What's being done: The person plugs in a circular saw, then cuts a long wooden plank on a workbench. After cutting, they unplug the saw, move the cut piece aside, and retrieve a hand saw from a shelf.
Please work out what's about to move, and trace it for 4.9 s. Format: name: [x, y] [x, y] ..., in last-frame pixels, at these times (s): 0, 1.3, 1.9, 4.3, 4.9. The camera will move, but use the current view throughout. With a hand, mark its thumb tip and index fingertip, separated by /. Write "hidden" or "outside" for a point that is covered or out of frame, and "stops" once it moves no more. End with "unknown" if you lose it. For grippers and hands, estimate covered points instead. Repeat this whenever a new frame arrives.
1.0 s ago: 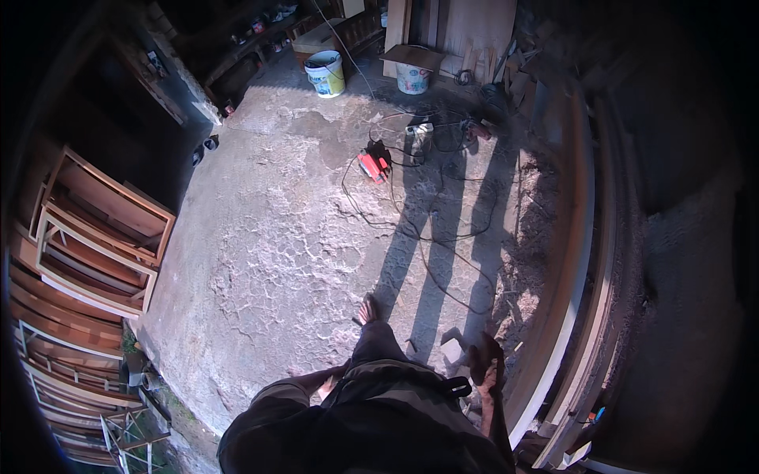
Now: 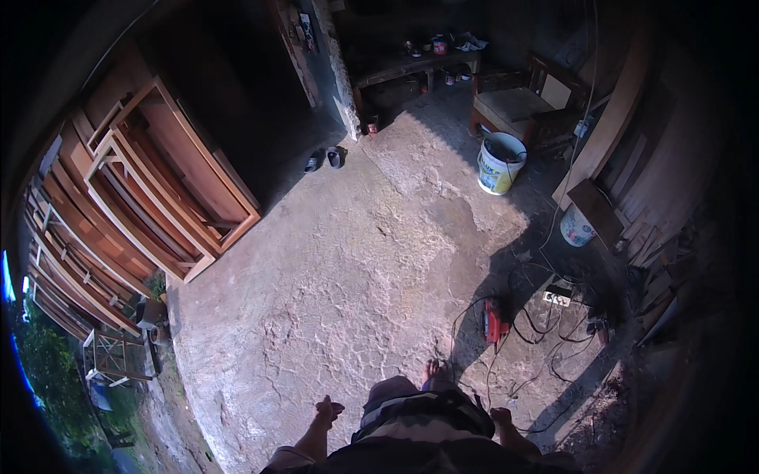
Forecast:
left hand: [324, 393]/[338, 402] [361, 179]/[362, 184] [345, 71]/[327, 66] unknown
right hand: [488, 407]/[487, 411] [461, 151]/[461, 154] [411, 99]/[413, 100] [399, 93]/[398, 94] [412, 91]/[406, 88]

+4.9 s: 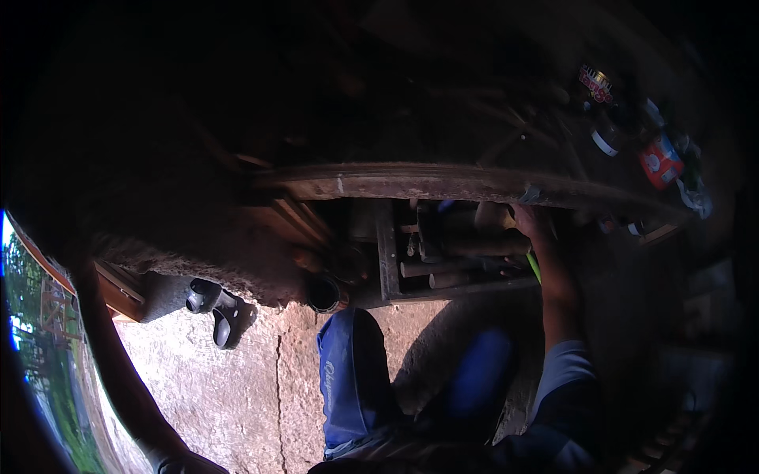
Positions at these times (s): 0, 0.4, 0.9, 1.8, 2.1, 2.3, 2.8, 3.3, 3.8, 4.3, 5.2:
metal try square: hidden hidden hidden [404, 283] [347, 457] outside hidden hidden hidden hidden outside
right hand: [519, 216]/[511, 195] [518, 208]/[521, 189] [514, 206]/[505, 188] [437, 344]/[449, 307] outside/[474, 433] outside unknown

